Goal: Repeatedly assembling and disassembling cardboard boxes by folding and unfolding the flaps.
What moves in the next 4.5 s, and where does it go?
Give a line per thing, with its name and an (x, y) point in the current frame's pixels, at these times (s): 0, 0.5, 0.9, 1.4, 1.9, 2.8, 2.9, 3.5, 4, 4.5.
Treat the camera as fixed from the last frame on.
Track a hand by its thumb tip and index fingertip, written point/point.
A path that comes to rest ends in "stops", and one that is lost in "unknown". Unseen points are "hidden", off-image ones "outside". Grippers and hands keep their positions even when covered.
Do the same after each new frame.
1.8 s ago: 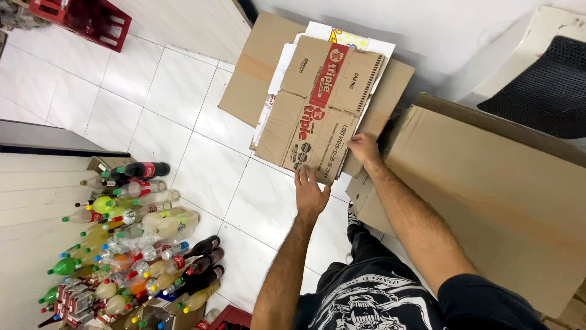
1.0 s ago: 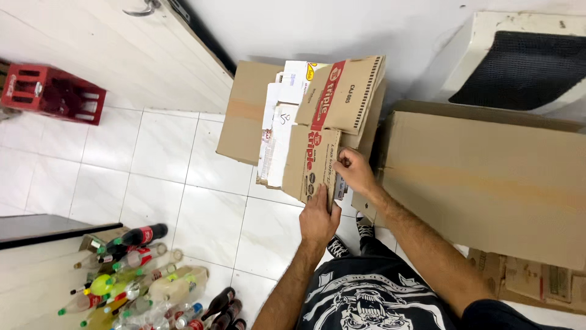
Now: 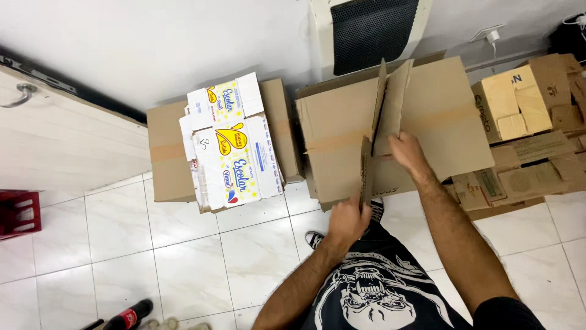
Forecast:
brown cardboard box with red 'triple' print: (382, 128) (400, 129) (410, 132) (407, 128) (418, 122) (417, 126) (412, 125) (400, 129) (397, 133) (402, 136)
left hand: (366, 203)/(361, 202) (364, 156)/(359, 168) (358, 138)/(351, 147) (363, 130)/(354, 137) (431, 183)/(397, 136) (404, 140)/(375, 117) (399, 144)/(372, 115) (387, 135)/(360, 112) (359, 131)/(346, 124) (386, 132)/(356, 136)
right hand: (394, 134)/(391, 140) (442, 115)/(438, 113) (466, 132)/(465, 110) (440, 96)/(423, 92) (438, 74)/(424, 64) (435, 86)/(433, 93) (433, 81)/(418, 81) (401, 92)/(417, 73) (422, 105)/(418, 100) (428, 112)/(427, 103)

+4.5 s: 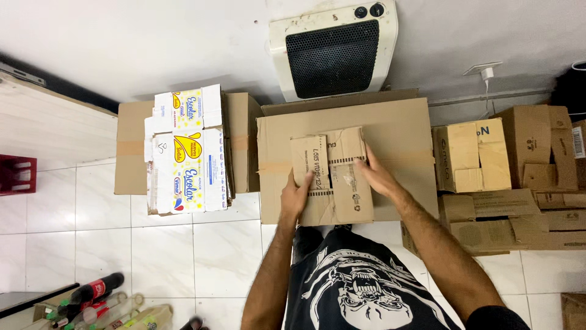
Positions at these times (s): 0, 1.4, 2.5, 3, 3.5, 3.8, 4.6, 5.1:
brown cardboard box with red 'triple' print: (332, 176) (348, 179) (341, 183) (339, 185) (340, 187) (354, 200) (501, 264) outside
left hand: (315, 170)/(295, 165) (352, 236)/(338, 197) (316, 175)/(305, 164) (304, 168)/(298, 164) (326, 209)/(307, 197) (328, 223)/(314, 205) (446, 275)/(426, 246) (552, 280)/(509, 250)
right hand: (354, 159)/(365, 145) (374, 183)/(383, 163) (350, 163)/(342, 157) (352, 177)/(344, 166) (359, 207)/(369, 199) (368, 222)/(378, 211) (513, 310)/(505, 289) outside

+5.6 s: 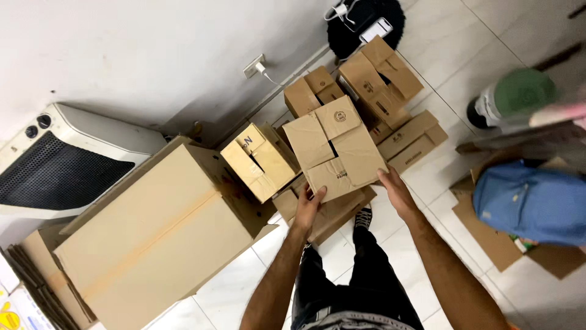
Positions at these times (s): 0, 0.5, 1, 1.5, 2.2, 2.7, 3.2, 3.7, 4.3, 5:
brown cardboard box with red 'triple' print: (334, 149) (319, 109) (312, 119) (317, 115) (328, 112) stops
left hand: (327, 183)/(310, 180) (324, 130)/(310, 138) (322, 150)/(302, 154) (323, 146)/(308, 149) (331, 143)/(315, 144) (329, 140)/(313, 141) (319, 161)/(302, 156) (208, 279)/(198, 265) outside outside
right hand: (376, 166)/(381, 159) (355, 109)/(359, 104) (352, 128)/(354, 108) (350, 135)/(351, 121) (356, 128)/(359, 111) (346, 127)/(347, 108) (320, 166)/(306, 146) (219, 262)/(209, 246) outside outside

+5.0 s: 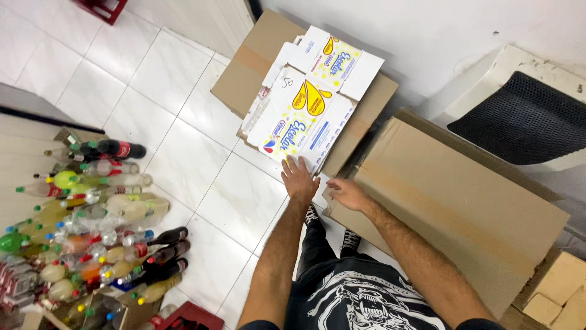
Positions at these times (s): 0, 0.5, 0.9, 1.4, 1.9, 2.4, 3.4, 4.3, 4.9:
white and yellow 'Escolar' cardboard box: (314, 101) (318, 100) (339, 107) (428, 187) (483, 237) (499, 241) (461, 223) (469, 222) (477, 238)
left hand: (320, 180)/(300, 158) (309, 166)/(306, 150) (294, 156)/(303, 145) (350, 193)/(351, 197) (410, 244)/(408, 243) (461, 258)/(474, 227) (466, 241)/(469, 196) (466, 251)/(442, 203) (443, 236)/(446, 212)
right hand: (328, 192)/(327, 182) (323, 166)/(325, 161) (367, 119)/(383, 106) (489, 206)/(500, 184) (538, 270)/(536, 243) (569, 215)/(585, 184) (511, 196)/(525, 192) (519, 254)/(521, 236) (563, 263)/(548, 239)

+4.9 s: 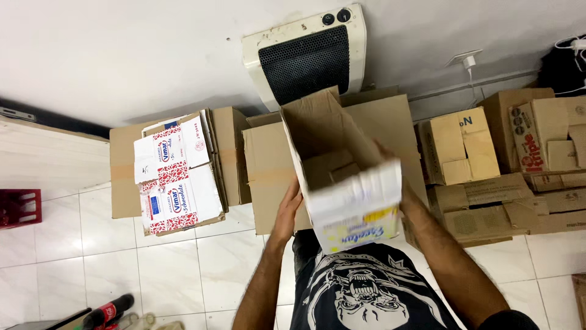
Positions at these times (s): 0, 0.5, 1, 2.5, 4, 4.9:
white and yellow 'Escolar' cardboard box: (341, 172) (337, 175) (334, 176) (331, 182) (547, 279) outside
left hand: (299, 196)/(295, 176) (339, 212)/(326, 187) (336, 199)/(317, 177) (326, 215)/(309, 203) outside/(506, 294) outside
right hand: (385, 146)/(373, 136) (357, 180)/(367, 157) (360, 157)/(366, 139) (353, 204)/(364, 192) outside outside

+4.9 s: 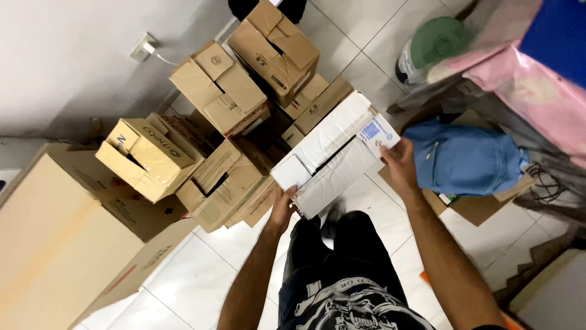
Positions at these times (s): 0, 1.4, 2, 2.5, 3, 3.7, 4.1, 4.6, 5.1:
white and yellow 'Escolar' cardboard box: (335, 154) (322, 131) (323, 117) (323, 117) (323, 117) hidden hidden hidden hidden
left hand: (296, 186)/(288, 177) (304, 148)/(291, 154) (273, 191)/(264, 188) (180, 327)/(179, 312) outside outside outside outside outside
right hand: (380, 145)/(398, 136) (354, 126)/(353, 113) (282, 191)/(273, 185) (189, 319)/(177, 307) outside outside outside outside outside

